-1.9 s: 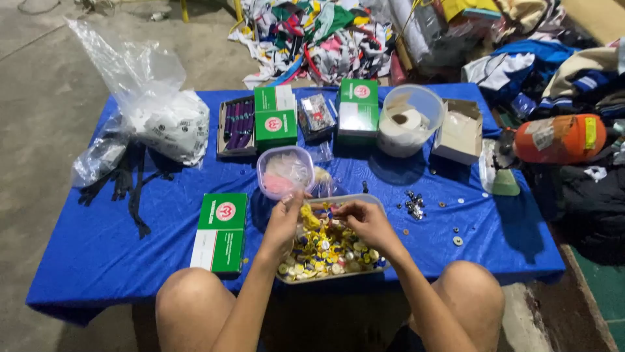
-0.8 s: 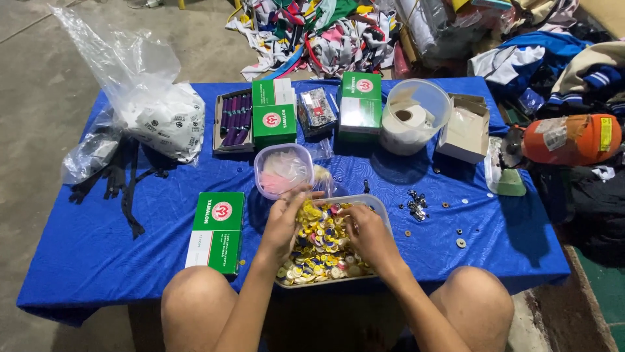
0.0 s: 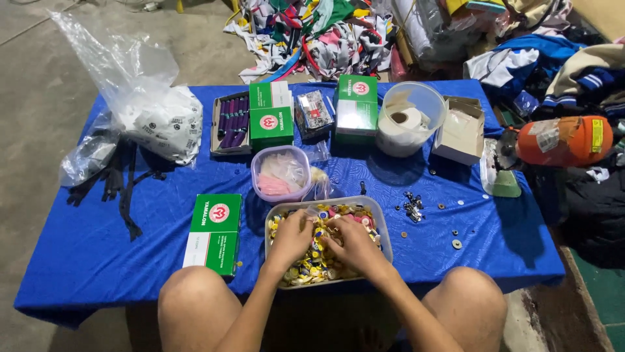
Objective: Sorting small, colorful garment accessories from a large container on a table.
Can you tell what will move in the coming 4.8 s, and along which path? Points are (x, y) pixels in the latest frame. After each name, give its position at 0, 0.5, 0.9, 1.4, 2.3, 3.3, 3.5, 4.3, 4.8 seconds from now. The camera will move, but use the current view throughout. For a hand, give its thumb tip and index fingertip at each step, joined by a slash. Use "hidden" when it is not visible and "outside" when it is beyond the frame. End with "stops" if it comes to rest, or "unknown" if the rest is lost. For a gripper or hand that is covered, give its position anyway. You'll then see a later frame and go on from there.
small clear plastic bag: (308, 217) (303, 217) (308, 217) (302, 216) (308, 222) (309, 213) (312, 214) (320, 223) (319, 222)
yellow snap button: hidden hidden hidden hidden (325, 226) (339, 208) (341, 209) (339, 212) hidden
left hand: (314, 217)/(314, 217) (312, 217)/(314, 213) (314, 216)/(318, 218) (307, 209)/(314, 210) (327, 228)/(324, 223) (327, 209)/(326, 208) (319, 206)/(323, 206) (337, 236)/(328, 211) (338, 238)/(328, 209)
right hand: (326, 240)/(326, 227) (342, 223)/(337, 218) (328, 228)/(327, 212) (334, 229)/(330, 218) (325, 231)/(321, 227) (341, 209)/(336, 206) (346, 209)/(340, 208) (341, 215)/(336, 209) (337, 221)/(330, 213)

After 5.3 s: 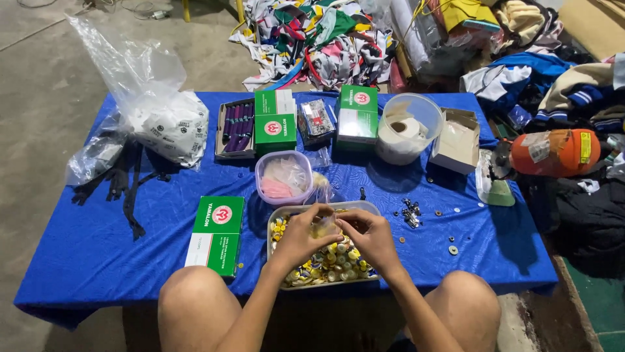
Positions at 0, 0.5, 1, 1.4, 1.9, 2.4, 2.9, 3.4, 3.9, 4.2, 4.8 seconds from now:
small clear plastic bag: (324, 226) (326, 223) (294, 210) (294, 213) (285, 207) (298, 217) (302, 219) (301, 222) (309, 225) stops
left hand: (343, 240)/(335, 211) (344, 233)/(337, 211) (283, 189)/(301, 189) (298, 195)/(306, 204) (278, 189)/(295, 190) (312, 214)/(307, 210) (306, 217)/(309, 215) (309, 222)/(303, 225) (319, 220)/(321, 228) (322, 211)/(323, 215) (331, 222)/(326, 223)
right hand: (336, 221)/(333, 214) (341, 213)/(339, 209) (346, 221)/(341, 214) (315, 269)/(313, 236) (329, 234)/(326, 220) (313, 248)/(312, 238) (335, 241)/(331, 237) (326, 251)/(331, 241) (329, 234)/(326, 229) (338, 225)/(332, 219) (332, 226)/(330, 220)

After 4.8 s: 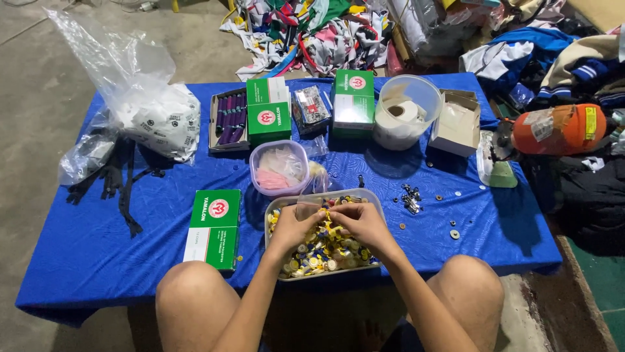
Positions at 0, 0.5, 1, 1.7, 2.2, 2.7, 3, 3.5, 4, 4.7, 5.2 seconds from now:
small clear plastic bag: (307, 211) (304, 210) (304, 212) (307, 211) (315, 211) (322, 217) (323, 219) (318, 212) (313, 209) (312, 212) (317, 212)
yellow snap button: (325, 210) (325, 210) (325, 211) (326, 209) (335, 201) (332, 209) hidden hidden hidden hidden hidden
yellow snap button: hidden hidden hidden hidden hidden hidden hidden hidden hidden (328, 208) (338, 200)
left hand: (328, 211)/(323, 212) (328, 211)/(324, 209) (330, 214)/(325, 208) (331, 212)/(326, 209) (326, 202)/(330, 216) (338, 228)/(329, 210) (340, 229)/(330, 211) (336, 219)/(326, 208) (327, 205)/(324, 205) (324, 209)/(320, 211) (335, 217)/(331, 203)
right hand: (328, 215)/(327, 209) (325, 215)/(326, 208) (325, 215)/(324, 206) (326, 215)/(326, 205) (335, 202)/(336, 198) (337, 217)/(330, 209) (338, 219)/(328, 210) (350, 215)/(335, 205) (353, 220)/(339, 214) (331, 214)/(329, 212) (338, 198)/(338, 192)

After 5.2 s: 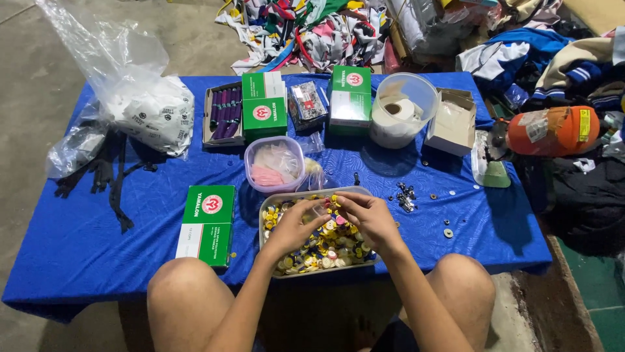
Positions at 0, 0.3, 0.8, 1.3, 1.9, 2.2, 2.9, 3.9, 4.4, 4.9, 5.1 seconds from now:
small clear plastic bag: (313, 211) (314, 212) (312, 210) (301, 206) (295, 205) (299, 215) (302, 218) (301, 213) (302, 214) (297, 210) (297, 209)
left hand: (331, 216)/(327, 202) (331, 223)/(329, 199) (330, 220)/(325, 196) (312, 195)/(316, 197) (304, 197)/(307, 195) (311, 224)/(302, 210) (306, 231)/(309, 218) (321, 214)/(321, 209) (323, 214)/(323, 207) (318, 206)/(320, 200) (316, 207)/(320, 201)
right hand: (335, 197)/(334, 191) (333, 199)/(334, 192) (326, 210)/(321, 203) (351, 204)/(345, 196) (327, 216)/(312, 205) (330, 232)/(326, 225) (325, 250)/(325, 241) (323, 218)/(320, 206) (324, 216)/(320, 204) (332, 211)/(327, 202) (333, 209)/(329, 202)

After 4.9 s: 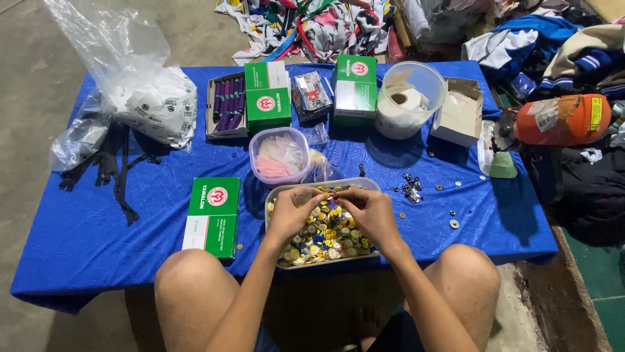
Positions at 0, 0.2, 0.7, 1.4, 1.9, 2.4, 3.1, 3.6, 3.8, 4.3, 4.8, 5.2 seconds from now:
small clear plastic bag: (303, 199) (303, 199) (304, 199) (318, 204) (304, 200) (309, 201) (307, 194) (315, 202) stops
left hand: (324, 196)/(326, 190) (322, 197)/(325, 191) (330, 198)/(329, 187) (328, 217)/(335, 187) (317, 201)/(305, 195) (324, 199)/(309, 195) (316, 194)/(316, 191) (328, 200)/(320, 196) (329, 212)/(318, 199) (326, 204)/(322, 194) (327, 212)/(324, 199) (326, 210)/(324, 199)
right hand: (338, 201)/(333, 192) (339, 199)/(335, 192) (326, 202)/(326, 191) (323, 209)/(317, 211) (347, 196)/(347, 193) (338, 215)/(323, 211) (337, 208)/(324, 202) (333, 213)/(325, 200) (341, 203)/(334, 195) (350, 220)/(341, 217) (340, 225)/(332, 220) (333, 210)/(328, 201)

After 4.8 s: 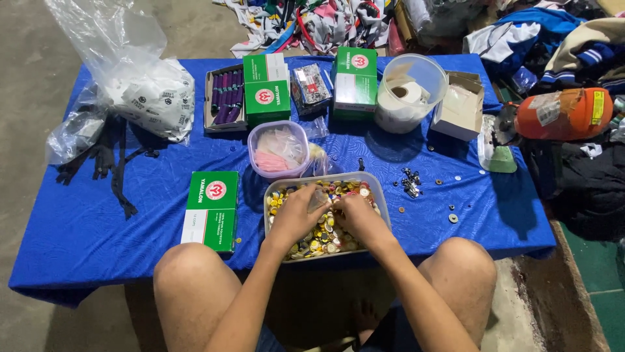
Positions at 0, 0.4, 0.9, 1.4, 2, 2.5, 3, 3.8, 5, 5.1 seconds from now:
small clear plastic bag: (317, 199) (313, 197) (308, 193) (306, 190) (306, 185) (309, 191) (320, 199) (323, 198) stops
left hand: (326, 206)/(323, 193) (326, 204)/(323, 193) (326, 201)/(322, 188) (323, 196)/(319, 185) (327, 193)/(319, 177) (327, 196)/(319, 185) (329, 215)/(329, 193) (324, 214)/(327, 191) (332, 211)/(333, 188) (330, 214)/(331, 190)
right hand: (339, 219)/(331, 214) (332, 205)/(328, 195) (329, 203)/(324, 193) (329, 199)/(325, 192) (336, 191)/(328, 182) (342, 192)/(334, 179) (337, 195)/(332, 181) (337, 201)/(326, 170) (334, 196)/(328, 181) (336, 194)/(328, 182)

